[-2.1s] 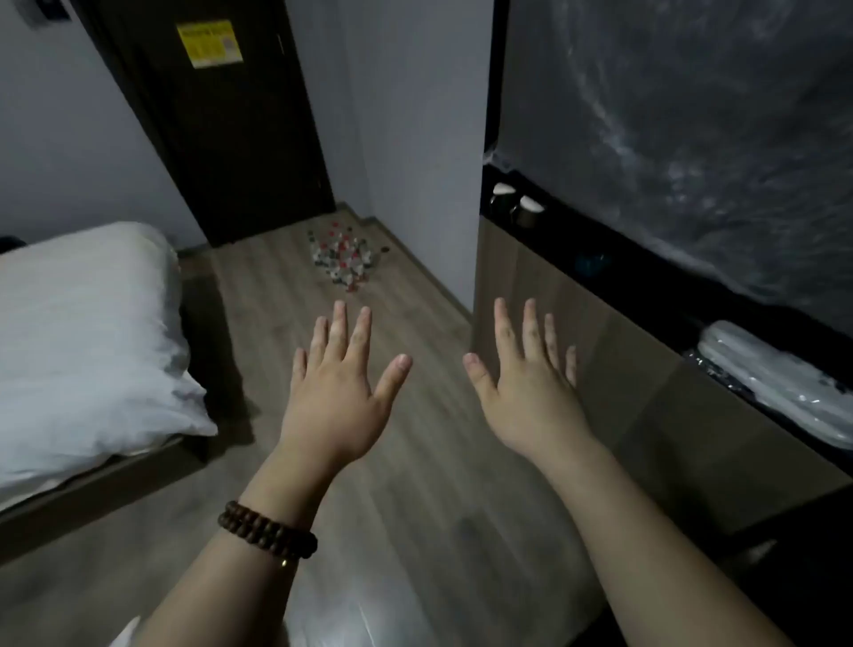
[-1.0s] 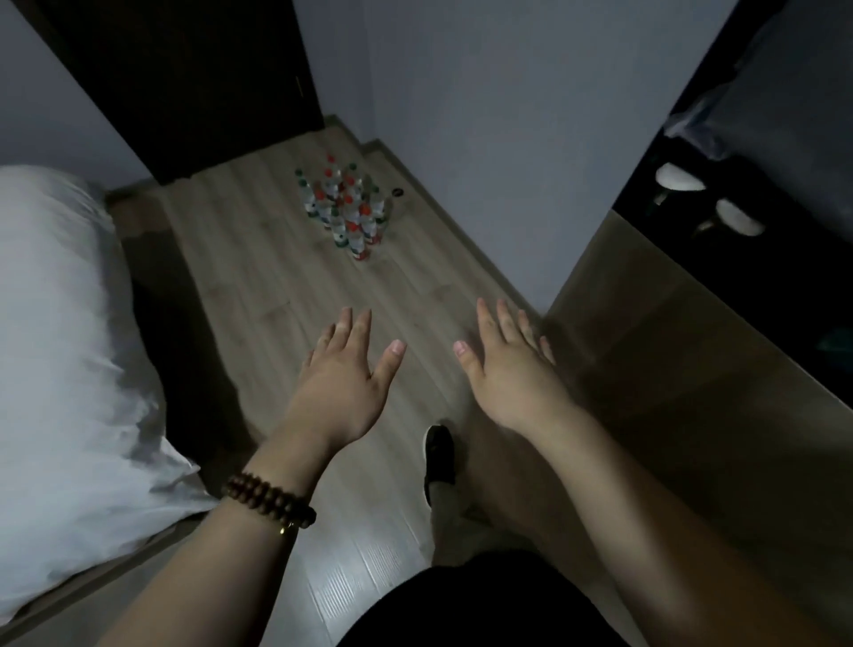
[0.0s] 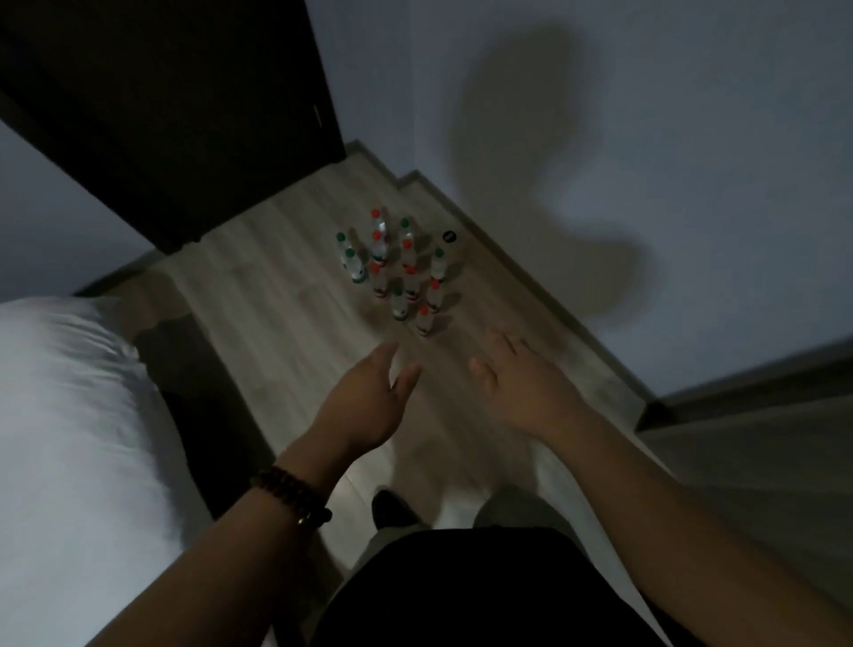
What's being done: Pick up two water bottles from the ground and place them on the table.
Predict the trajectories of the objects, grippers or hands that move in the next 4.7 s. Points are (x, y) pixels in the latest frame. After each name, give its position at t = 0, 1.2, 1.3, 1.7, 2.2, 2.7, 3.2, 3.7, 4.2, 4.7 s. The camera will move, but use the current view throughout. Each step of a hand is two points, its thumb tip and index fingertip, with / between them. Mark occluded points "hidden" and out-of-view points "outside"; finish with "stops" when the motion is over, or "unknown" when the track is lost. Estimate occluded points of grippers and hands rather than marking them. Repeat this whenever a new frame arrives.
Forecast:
red-capped water bottle: (424, 319) (424, 319) (424, 319) (424, 319) (424, 319) (424, 318) (421, 308) (422, 319) (429, 327) (430, 336)
left hand: (417, 363)/(392, 338) (364, 276)/(360, 275) (358, 280)/(356, 280) (361, 303)/(358, 303) (378, 297)/(374, 301) (398, 302)/(398, 287) (399, 303)/(406, 290) (407, 297)/(407, 294) (414, 283)/(412, 287) (418, 292)/(417, 295)
right hand: (475, 356)/(493, 324) (399, 280)/(421, 278) (392, 285)/(415, 284) (384, 325)/(401, 326) (406, 323)/(423, 325) (414, 307)/(423, 306) (418, 288)/(419, 293) (419, 295)/(420, 299) (427, 298)/(428, 303) (425, 305)/(427, 309)

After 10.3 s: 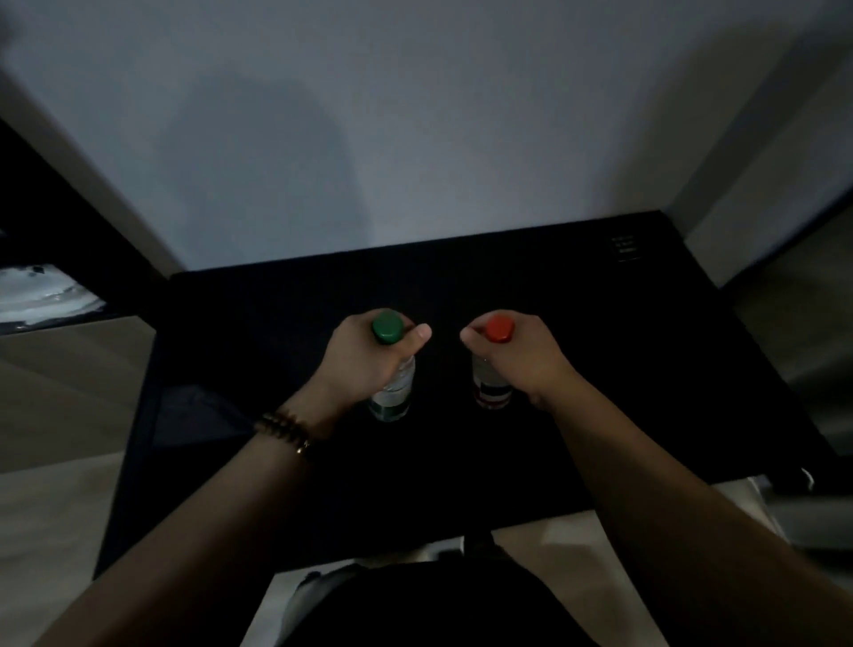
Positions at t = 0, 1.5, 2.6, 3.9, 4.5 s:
green-capped water bottle: (392, 376) (525, 335) (510, 317) hidden hidden
red-capped water bottle: (493, 368) (569, 331) (569, 323) hidden hidden
left hand: (425, 327)/(415, 339) (538, 315)/(523, 308) (341, 367)/(304, 336) outside outside
right hand: (462, 329)/(466, 332) (542, 321)/(543, 315) (372, 320)/(381, 271) outside outside

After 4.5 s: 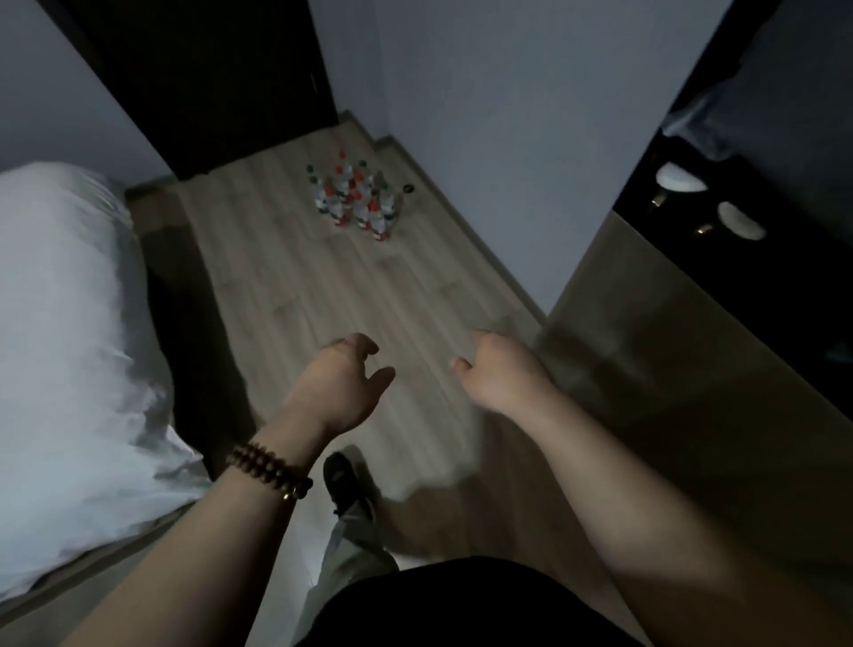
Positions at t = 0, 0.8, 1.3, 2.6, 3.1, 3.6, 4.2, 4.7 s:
red-capped water bottle: (378, 223) (378, 223) (378, 223) (378, 223) (380, 223) (370, 199) (368, 204) (346, 161)
red-capped water bottle: (361, 213) (361, 213) (361, 213) (361, 213) (363, 213) (364, 213) (369, 221) (344, 181)
left hand: (393, 364)/(373, 343) (251, 149)/(250, 145) (243, 71)/(245, 74) (333, 185)/(334, 186) (353, 193)/(355, 192) (356, 196)/(353, 192) (358, 203)/(362, 202) (329, 148)/(334, 149)
right hand: (454, 355)/(471, 346) (303, 161)/(317, 173) (289, 87)/(298, 98) (351, 205)/(372, 210) (373, 209)/(388, 214) (365, 185)/(374, 189) (364, 190)/(373, 192) (339, 141)/(353, 144)

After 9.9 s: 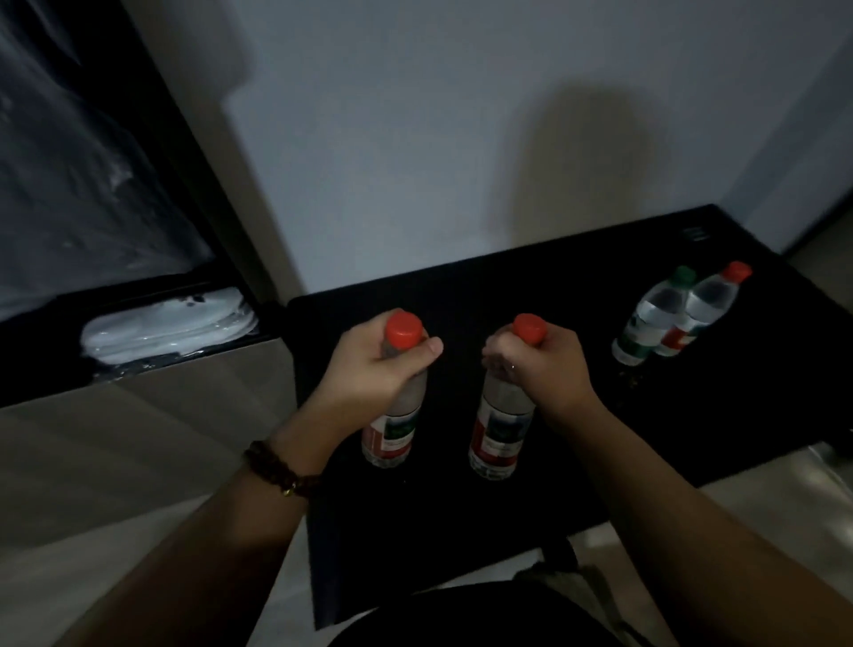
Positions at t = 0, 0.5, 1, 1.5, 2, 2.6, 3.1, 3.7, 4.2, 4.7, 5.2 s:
red-capped water bottle: (505, 402) (609, 366) (607, 360) (604, 374) (602, 375) (612, 371) (612, 371) (612, 371) hidden hidden hidden
red-capped water bottle: (395, 396) (563, 366) (577, 339) (568, 342) (557, 343) (558, 348) (558, 348) (558, 348) hidden hidden hidden
left hand: (440, 341)/(427, 349) (618, 313)/(599, 317) (625, 309)/(622, 300) (613, 313)/(597, 301) (597, 312)/(580, 303) (603, 306)/(554, 283) (516, 384)/(488, 377) outside outside outside outside
right hand: (489, 346)/(490, 352) (630, 316)/(635, 318) (633, 325)/(636, 321) (631, 348)/(637, 343) (633, 346)/(625, 335) (632, 343)/(623, 319) (581, 337)/(566, 308) (283, 578)/(290, 517) outside outside outside

